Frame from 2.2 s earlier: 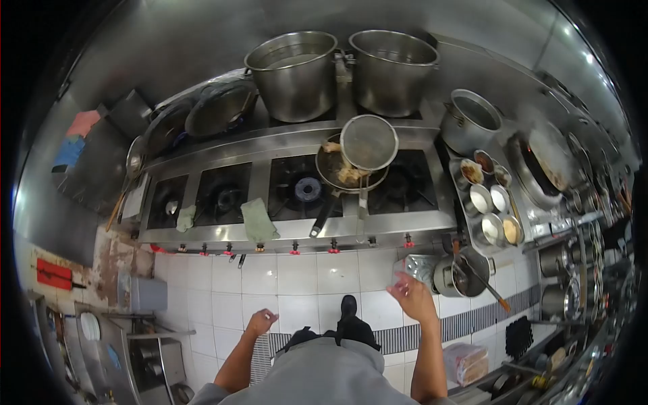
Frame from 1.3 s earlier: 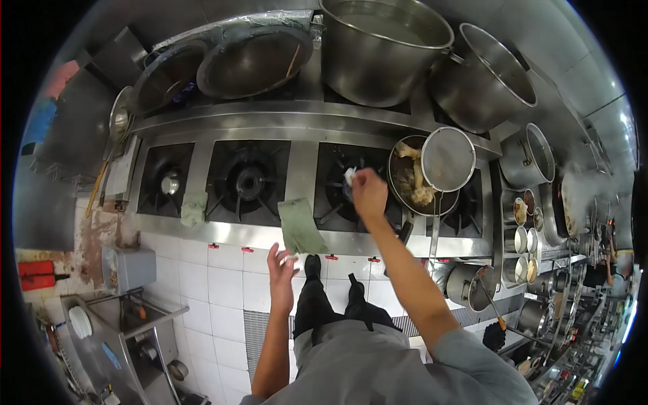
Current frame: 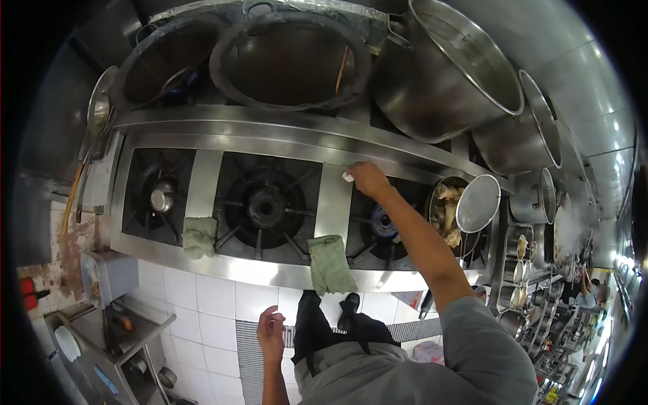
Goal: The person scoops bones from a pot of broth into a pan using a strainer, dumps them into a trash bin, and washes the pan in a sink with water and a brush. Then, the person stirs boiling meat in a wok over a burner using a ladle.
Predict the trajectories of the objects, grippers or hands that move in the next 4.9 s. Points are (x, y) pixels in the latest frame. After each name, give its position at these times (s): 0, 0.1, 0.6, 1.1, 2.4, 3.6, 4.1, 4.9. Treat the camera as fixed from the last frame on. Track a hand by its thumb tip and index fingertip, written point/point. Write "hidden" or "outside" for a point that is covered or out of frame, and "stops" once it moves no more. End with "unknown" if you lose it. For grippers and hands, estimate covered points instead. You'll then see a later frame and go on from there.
crumpled white tissue: (347, 176) (347, 178) (338, 153) (358, 166) (382, 159) (358, 243) (396, 227) (214, 347)
left hand: (280, 317)/(277, 310) (278, 313)/(275, 305) (318, 286)/(315, 276) (332, 287)/(328, 277) (340, 294)/(335, 285) (336, 289)/(339, 273) (324, 307)/(321, 295) (279, 346)/(269, 339)
right hand: (354, 175)/(350, 173) (353, 181)/(349, 179) (345, 160)/(342, 154) (365, 169)/(360, 164) (385, 163)/(382, 160) (368, 247)/(360, 243) (414, 244)/(413, 210) (208, 351)/(192, 341)

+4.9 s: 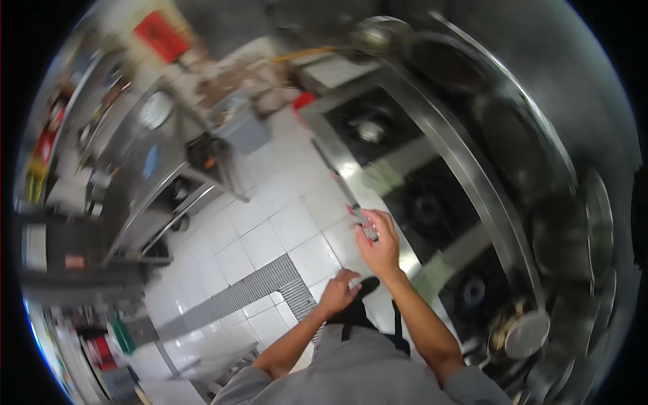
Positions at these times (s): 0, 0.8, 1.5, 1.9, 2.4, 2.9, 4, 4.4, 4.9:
metal mesh strainer: (525, 335) (525, 335) (540, 343) (556, 335) (631, 246) (599, 210) (580, 247) (580, 213) (583, 221)
black frying pan with bones: (508, 330) (508, 330) (508, 337) (506, 335) (519, 299) (511, 280) (511, 275) (515, 275) (524, 276)
left hand: (359, 287)/(358, 276) (460, 356)/(465, 340) (468, 368)/(465, 364) (458, 366)/(458, 362) (464, 347)/(462, 340) (455, 329)/(452, 323) (454, 331)/(450, 325) (458, 329)/(454, 325) (467, 333)/(463, 329)
right hand: (358, 228)/(363, 210) (476, 380)/(466, 369) outside/(481, 402) outside unknown

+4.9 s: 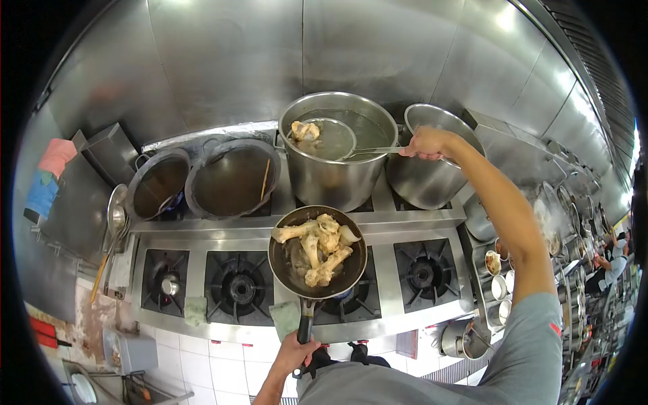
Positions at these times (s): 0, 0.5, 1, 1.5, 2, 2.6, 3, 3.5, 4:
metal mesh strainer: (327, 140) (340, 140) (357, 148) (366, 245) (349, 268) (338, 284) (344, 280) (348, 270) (366, 253)
black frying pan with bones: (317, 252) (319, 240) (330, 241) (335, 278) (338, 286) stops
scoop of boiled bones: (306, 133) (323, 137) (340, 145) (349, 259) (341, 287) hidden hidden hidden hidden
left hand: (318, 344)/(312, 346) (322, 336)/(314, 336) (337, 336)/(328, 337) (353, 359)/(344, 361) (354, 347)/(348, 350) (344, 352)/(336, 351) (341, 354)/(332, 353) (341, 351)/(334, 349) (340, 352)/(339, 348)
right hand: (401, 154)/(416, 157) (425, 156)/(437, 160) (474, 163)/(486, 167) (470, 244)/(477, 226) (433, 276)/(439, 268) (423, 323)/(418, 314) (422, 322)/(415, 315) (425, 321)/(422, 311) (422, 335)/(418, 324)

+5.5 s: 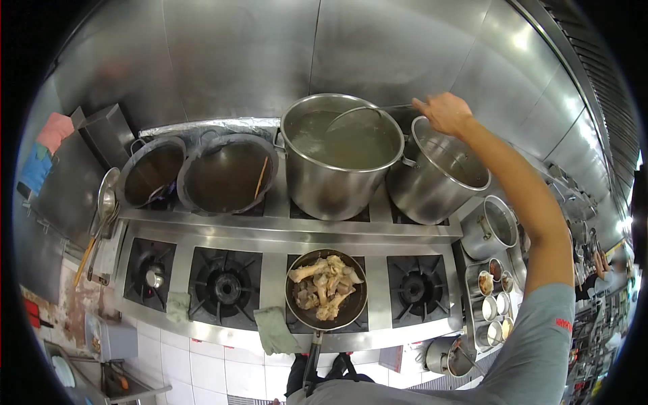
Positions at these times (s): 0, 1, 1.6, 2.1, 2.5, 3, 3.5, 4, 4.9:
metal mesh strainer: (354, 119) (330, 128) (365, 89) (382, 86) (387, 118) (449, 279) (382, 283) (338, 291) (341, 290)
black frying pan with bones: (325, 290) (325, 290) (325, 290) (325, 290) (334, 292) (326, 292) (336, 306) (332, 300) (335, 298)
left hand: (276, 400)/(281, 402) (270, 388)/(270, 388) (270, 386)/(269, 386) (279, 360)/(282, 360) (330, 360)/(328, 362) (308, 355)/(307, 357) (324, 363)/(315, 366) (330, 364)/(321, 364) (323, 363)/(313, 367)
right hand: (432, 116)/(419, 102) (407, 141)/(414, 141) (445, 121)/(456, 124) (454, 121)/(467, 129) (442, 170)/(446, 173) (459, 315)/(459, 301) (413, 350)/(415, 336) (414, 345)/(411, 333) (423, 341)/(419, 330)

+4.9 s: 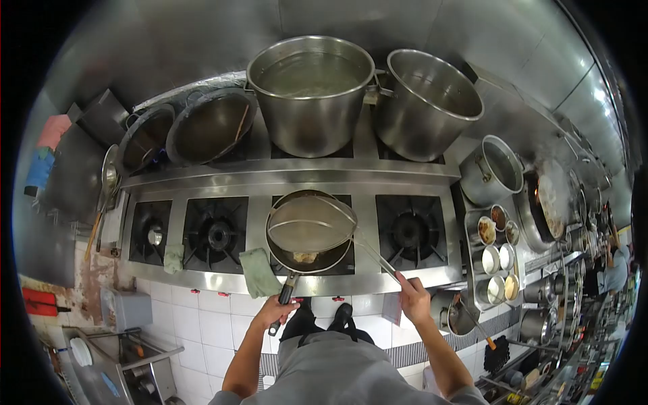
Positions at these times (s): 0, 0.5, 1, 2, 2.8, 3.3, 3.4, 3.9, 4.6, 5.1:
metal mesh strainer: (314, 226) (317, 176) (307, 16) (338, 58) (284, 77) (282, 71) (284, 68) (310, 43) (310, 48) (286, 185)
black frying pan with bones: (310, 235) (304, 234) (299, 228) (295, 222) (297, 225) (300, 227) (301, 227) (304, 231) (301, 228) (278, 239)
right hand: (405, 288)/(399, 274) (401, 276)/(396, 274) (437, 94)/(435, 92) (351, 51)/(356, 45) (352, 78)/(376, 76) (364, 74)/(387, 80) (368, 70)/(392, 77) (401, 55)/(424, 66) (426, 69)/(445, 82) (412, 216)/(426, 204)

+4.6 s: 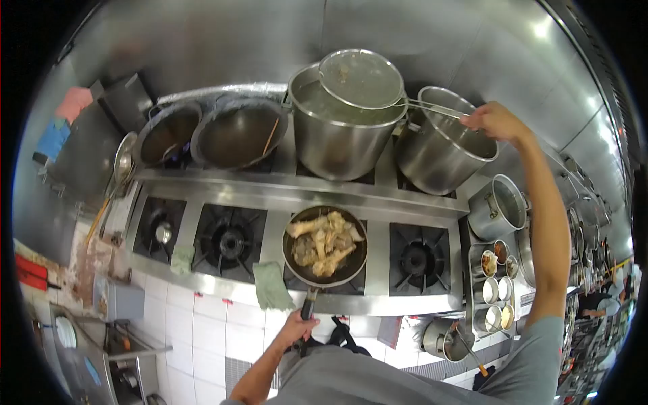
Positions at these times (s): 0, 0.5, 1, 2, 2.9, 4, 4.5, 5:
metal mesh strainer: (362, 80) (325, 206) (329, 253) (352, 251) (363, 207) (339, 82) (380, 92) (355, 114)
black frying pan with bones: (325, 246) (308, 252) (320, 251) (324, 256) (325, 251) stops
left hand: (318, 322)/(312, 321) (315, 330)/(306, 331) (319, 327)/(315, 323) (309, 324)/(304, 322) (300, 317)/(301, 315) (309, 319)/(309, 317) stops
right hand: (462, 118)/(475, 130) (435, 245)/(448, 235) (420, 304)/(410, 290) (414, 318)/(416, 305) (404, 314)/(397, 307) (387, 79)/(388, 75) (396, 92)/(399, 86) (386, 113)/(398, 107)

